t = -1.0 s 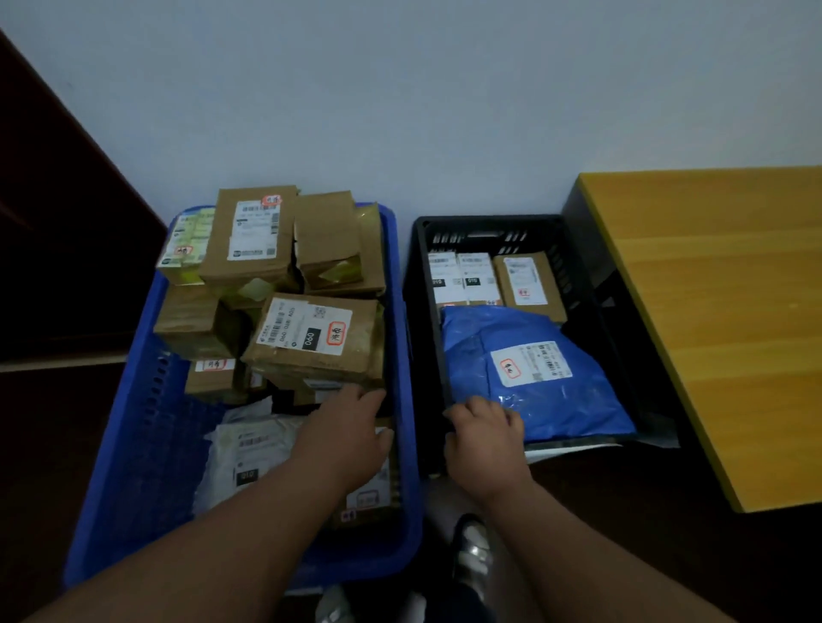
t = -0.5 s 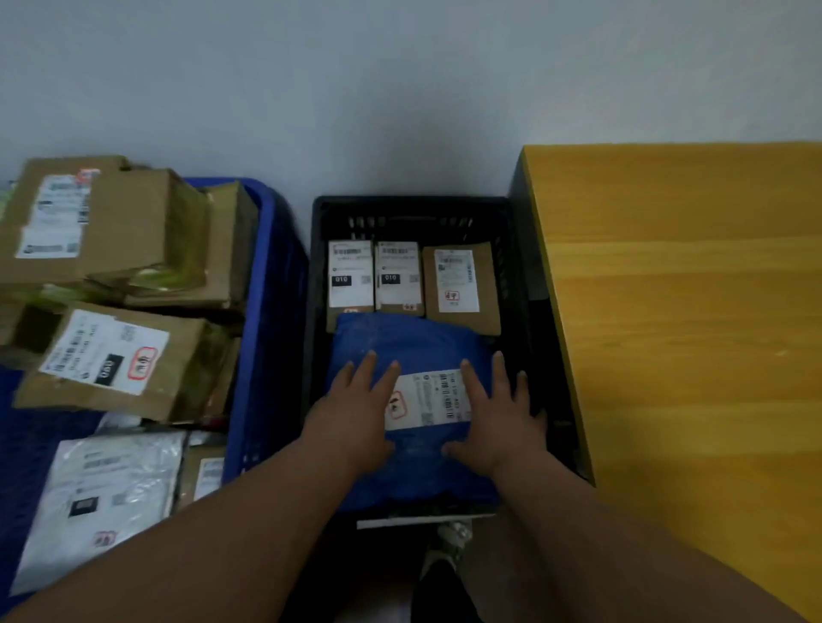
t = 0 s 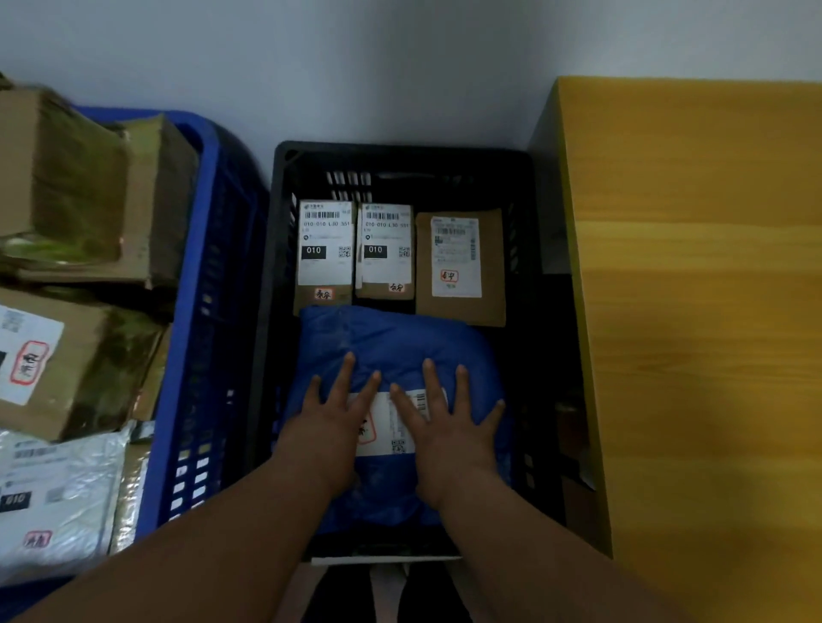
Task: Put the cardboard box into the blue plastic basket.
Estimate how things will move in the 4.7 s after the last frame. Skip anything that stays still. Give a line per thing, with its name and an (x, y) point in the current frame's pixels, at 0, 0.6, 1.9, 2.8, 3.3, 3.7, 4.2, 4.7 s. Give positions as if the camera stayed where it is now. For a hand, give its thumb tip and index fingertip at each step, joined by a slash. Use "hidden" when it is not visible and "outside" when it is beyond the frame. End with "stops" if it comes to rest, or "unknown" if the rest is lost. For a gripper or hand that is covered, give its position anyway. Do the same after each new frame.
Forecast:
blue plastic mailer bag: (396, 417) (390, 417) (388, 421) (393, 416) (393, 421) (392, 417) (395, 419) (352, 392)
left hand: (362, 488)/(376, 368) (351, 478)/(364, 375) (374, 488)/(363, 377) (360, 464)/(391, 370) (367, 437)/(370, 368) (374, 385)/(359, 319) (374, 343)/(341, 292) (240, 338)/(235, 292)
right hand: (420, 486)/(400, 381) (410, 477)/(389, 381) (382, 450)/(404, 352) (406, 477)/(414, 375) (412, 458)/(411, 378) (392, 370)/(407, 325) (410, 338)/(434, 300) (301, 352)/(317, 313)

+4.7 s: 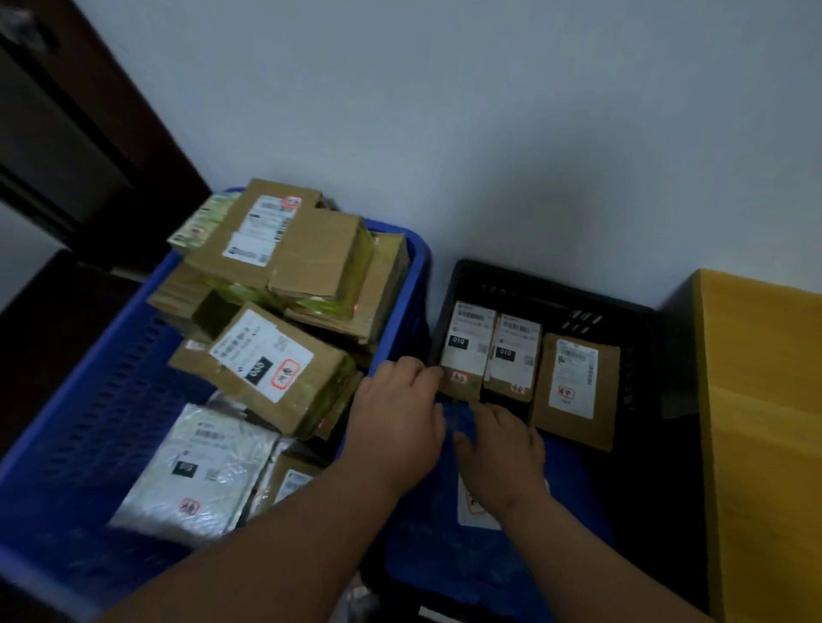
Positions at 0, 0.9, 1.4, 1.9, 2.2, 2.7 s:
cardboard box with 060 label: (274, 366) (290, 365) (298, 373) stops
small taped cardboard box with 010 label: (319, 259) (319, 259) (346, 251) (327, 249) stops
left hand: (437, 403)/(438, 368) (216, 354)/(212, 348) (282, 251)/(287, 245) (301, 273)/(313, 248) (287, 265)/(301, 248) (269, 276)/(281, 235)
right hand: (457, 424)/(469, 396) (313, 378)/(358, 367) (345, 278)/(359, 250) (333, 243)/(328, 254) (323, 246)/(332, 247) (331, 253)/(326, 258)

